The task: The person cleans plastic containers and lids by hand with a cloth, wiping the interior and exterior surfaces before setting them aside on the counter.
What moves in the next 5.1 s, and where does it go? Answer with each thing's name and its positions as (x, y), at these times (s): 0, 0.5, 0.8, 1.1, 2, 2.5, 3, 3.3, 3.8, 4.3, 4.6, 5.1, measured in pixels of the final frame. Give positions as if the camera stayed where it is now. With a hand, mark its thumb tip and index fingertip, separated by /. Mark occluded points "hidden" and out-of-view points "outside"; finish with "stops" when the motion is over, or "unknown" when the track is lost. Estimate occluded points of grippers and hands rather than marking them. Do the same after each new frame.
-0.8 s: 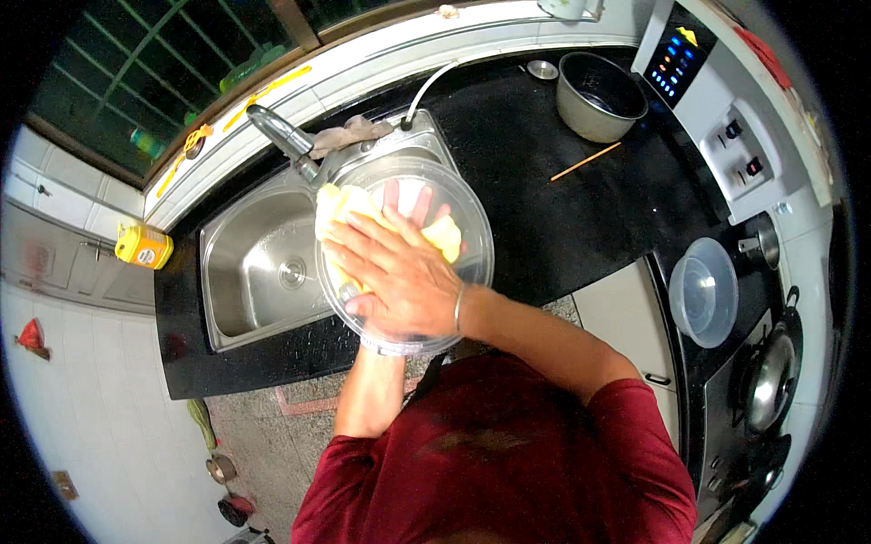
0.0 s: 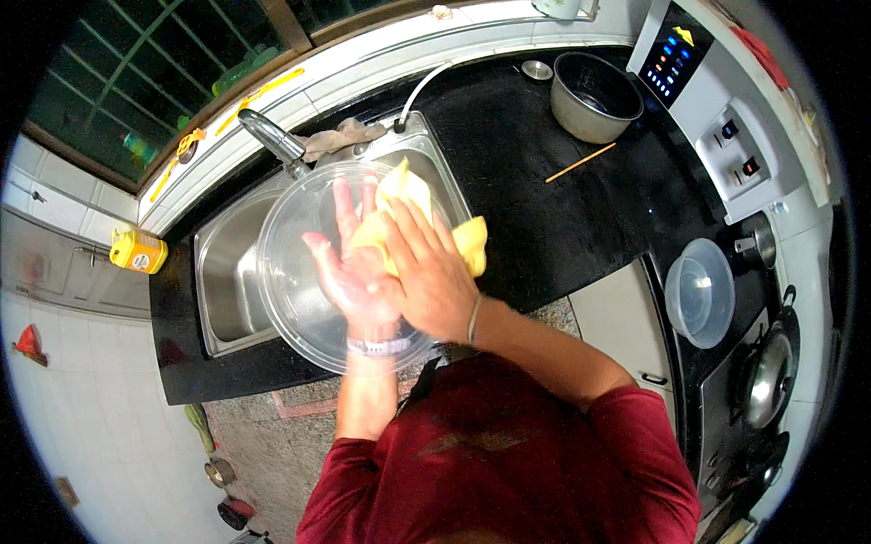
clear round plastic lid: (357, 267) (359, 272) (364, 295) (367, 290) (335, 297) (340, 292) (392, 216) (395, 223) (339, 205) (342, 200) (331, 188) (347, 155)
yellow cloth: (415, 224) (410, 218) (410, 236) (393, 222) (390, 271) (388, 312) (435, 237) (481, 198) (442, 227) (431, 236) (445, 202) (432, 243)
left hand: (304, 234)/(346, 181) (297, 250)/(348, 180) (330, 235)/(365, 190) (325, 250)/(375, 209) (273, 255)/(311, 185) (275, 256)/(324, 182) (314, 247)/(376, 194) (289, 294)/(358, 231) (352, 272)/(328, 228) (360, 268)/(339, 225) (332, 263)/(315, 220) (358, 271)/(348, 232)
right hand: (375, 282)/(387, 215) (370, 270)/(388, 197) (374, 297)/(369, 228) (338, 290)/(334, 215) (361, 348)/(372, 261) (368, 390)/(341, 328) (424, 220)/(431, 181) (474, 179)/(473, 152) (458, 191)/(446, 174) (430, 216)/(422, 208) (441, 185)/(425, 177) (432, 232)/(418, 208)

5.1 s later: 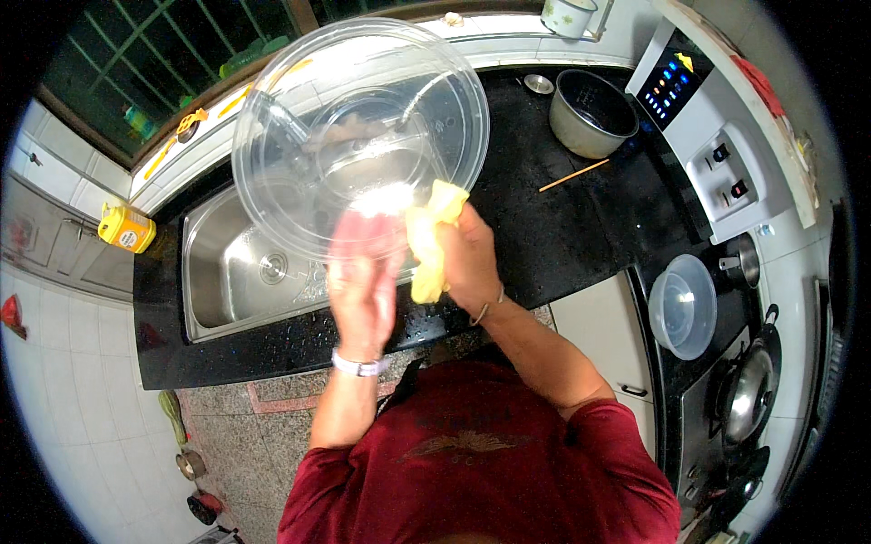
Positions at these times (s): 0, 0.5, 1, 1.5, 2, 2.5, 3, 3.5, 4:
clear round plastic lid: (361, 141) (367, 140) (379, 164) (381, 167) (404, 209) (435, 235) (426, 272) (416, 280) (381, 207)
yellow cloth: (433, 237) (481, 191) (487, 204) (476, 223) (497, 236) (415, 249) (433, 198) (469, 208) (524, 227)
left hand: (361, 255)/(352, 217) (357, 245)/(358, 219) (361, 241)/(375, 228) (372, 244)/(387, 229) (377, 261)/(360, 220) (405, 283)/(387, 231) (381, 309)/(376, 232) (371, 309)/(386, 245) (336, 252)/(324, 196)
right hand: (434, 226)/(423, 201) (486, 180)/(473, 164) (491, 196)/(478, 181) (483, 207)/(466, 190) (503, 216)/(492, 212) (364, 287)/(351, 252) (433, 204)/(437, 192) (454, 207)/(466, 211) (511, 199)/(499, 196)

